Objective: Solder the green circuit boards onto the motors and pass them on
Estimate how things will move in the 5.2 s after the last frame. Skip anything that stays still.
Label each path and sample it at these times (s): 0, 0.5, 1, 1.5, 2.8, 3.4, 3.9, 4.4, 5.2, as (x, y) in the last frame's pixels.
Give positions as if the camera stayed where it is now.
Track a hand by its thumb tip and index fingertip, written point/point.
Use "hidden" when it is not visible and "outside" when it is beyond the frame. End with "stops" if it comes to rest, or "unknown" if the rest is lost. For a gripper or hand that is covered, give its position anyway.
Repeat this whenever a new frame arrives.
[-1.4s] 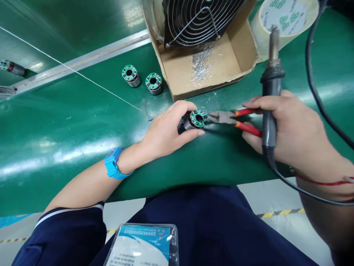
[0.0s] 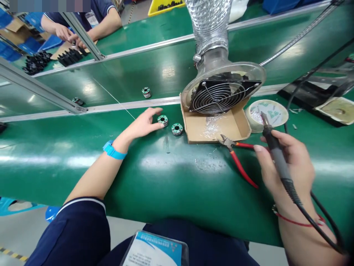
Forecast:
soldering iron: (275, 150) (265, 177) (248, 173) (246, 175) (222, 170) (220, 174) (251, 187) (247, 186) (247, 177)
motor with green circuit board: (162, 120) (197, 161) (213, 178) (213, 178) (207, 165) (201, 161) stops
thin solder wire: (115, 100) (115, 100) (115, 100) (115, 100) (115, 100) (138, 115) (140, 111) (143, 114) (138, 116)
left hand: (163, 120)/(162, 108) (198, 173)/(200, 154) (217, 194)/(222, 178) (216, 194)/(219, 174) (202, 172)/(206, 158) (194, 165)/(199, 159) (182, 158)/(185, 162) (184, 159)/(186, 163) (194, 163)/(203, 155)
right hand: (255, 148)/(272, 129) (233, 170)/(239, 146) (217, 168)/(214, 145) (217, 168)/(217, 151) (201, 170)/(209, 148) (206, 167)/(201, 155) (235, 183)/(236, 170) (237, 181)/(235, 172) (238, 173)/(234, 166)

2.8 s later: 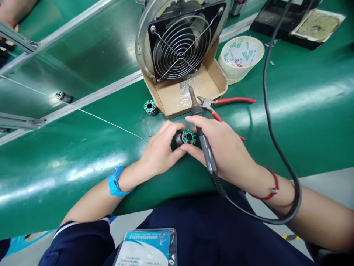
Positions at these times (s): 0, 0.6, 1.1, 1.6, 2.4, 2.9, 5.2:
soldering iron: (203, 137) (200, 142) (233, 144) (229, 145) (228, 135) hidden hidden
motor with green circuit board: (188, 137) (180, 136) (180, 135) (180, 135) (179, 135) (179, 136) hidden
thin solder wire: (86, 112) (78, 108) (87, 105) (96, 111) (94, 120) stops
left hand: (185, 146)/(186, 130) (175, 142)/(177, 133) (162, 139)/(166, 142) (164, 139)/(168, 142) (176, 140)/(183, 128) (182, 144)/(183, 124) (114, 69)/(93, 50)
right hand: (183, 145)/(185, 118) (186, 139)/(176, 129) (218, 145)/(215, 132) (219, 143)/(215, 134) (218, 134)/(213, 128) unknown

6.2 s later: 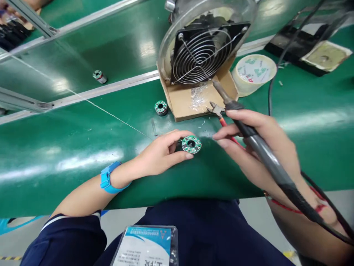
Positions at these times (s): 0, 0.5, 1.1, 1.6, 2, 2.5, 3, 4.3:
soldering iron: (256, 142) (240, 140) (237, 142) (232, 145) (239, 141) (206, 148) (242, 161) hidden
motor with green circuit board: (191, 145) (201, 151) (200, 152) (200, 152) (198, 148) (191, 140) stops
thin solder wire: (88, 101) (88, 101) (88, 101) (88, 101) (88, 101) (88, 101) (118, 84) (83, 84)
left hand: (192, 156)/(194, 138) (208, 167)/(207, 146) (206, 167)/(208, 145) (203, 168)/(211, 146) (202, 162)/(202, 142) (172, 138)/(177, 132) (172, 140)/(184, 132) (188, 147)/(194, 132)
right hand: (220, 140)/(224, 113) (206, 142)/(204, 115) (207, 141)/(206, 121) (208, 141)/(201, 126) (204, 142)/(208, 115) (198, 144)/(187, 127) (224, 159)/(226, 150) unknown

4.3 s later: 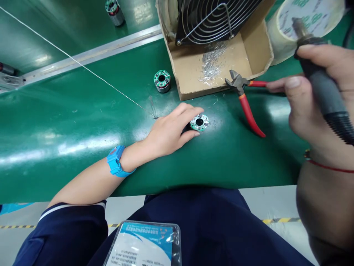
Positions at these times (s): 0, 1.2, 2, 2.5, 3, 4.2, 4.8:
soldering iron: hidden (285, 88) (297, 89) (300, 87) (314, 128) (280, 132) (223, 139)
red-handled cutters: (246, 91) (247, 89) (253, 88) stops
motor with green circuit board: (199, 123) (189, 98) outside stops
motor with green circuit board: (114, 12) (114, 12) (123, 68) (126, 89) (205, 132) (212, 135) (197, 122)
left hand: (194, 132)/(202, 113) (194, 112)/(184, 91) (73, 7)/outside (135, 98)/(131, 81) (212, 150)/(211, 126) (216, 149)/(217, 129) (188, 140)/(201, 97)

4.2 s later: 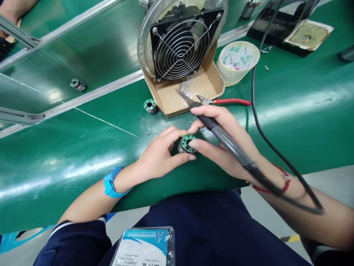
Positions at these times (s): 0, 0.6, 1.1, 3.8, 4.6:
soldering iron: (224, 138) (194, 146) (241, 140) (257, 114) (237, 129)
red-handled cutters: (217, 103) (217, 103) (217, 103) (217, 103) (208, 137)
motor with green circuit board: (188, 144) (177, 135) (185, 132) (182, 132) (180, 135)
thin solder wire: (86, 113) (86, 113) (87, 101) (104, 109) (104, 109)
left hand: (195, 155)/(194, 139) (174, 150)/(175, 118) (171, 138)/(174, 139) (183, 140)/(187, 125) (188, 143)/(179, 132)
right hand: (188, 142)/(188, 116) (179, 143)/(173, 130) (221, 142)/(221, 126) (233, 121)/(240, 95) (216, 143)/(219, 128)

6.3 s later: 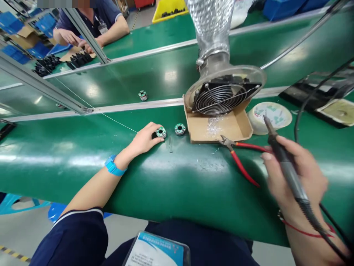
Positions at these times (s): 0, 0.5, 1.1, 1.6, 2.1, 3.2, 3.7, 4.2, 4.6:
soldering iron: (285, 164) (261, 177) (248, 177) (255, 173) (222, 171) (258, 194) (255, 188) (281, 158) (270, 154)
motor with green circuit board: (160, 133) (213, 172) (215, 177) (215, 174) (208, 165) stops
thin solder wire: (100, 112) (100, 112) (100, 112) (100, 112) (100, 112) (147, 111) (143, 119) stops
left hand: (163, 139)/(163, 131) (218, 188)/(218, 170) (226, 195)/(221, 172) (222, 191)/(222, 171) (199, 171)/(204, 160) (191, 158)/(198, 162) (198, 165)/(208, 156) (202, 168)/(210, 153) (206, 172)/(212, 158)
right hand: (261, 156)/(275, 135) (223, 170)/(227, 143) (219, 169)/(219, 149) (224, 167)/(228, 145) (206, 170)/(209, 149) (237, 190)/(241, 179) (241, 182)/(243, 176) (262, 157)/(269, 135) (237, 168)/(249, 151)

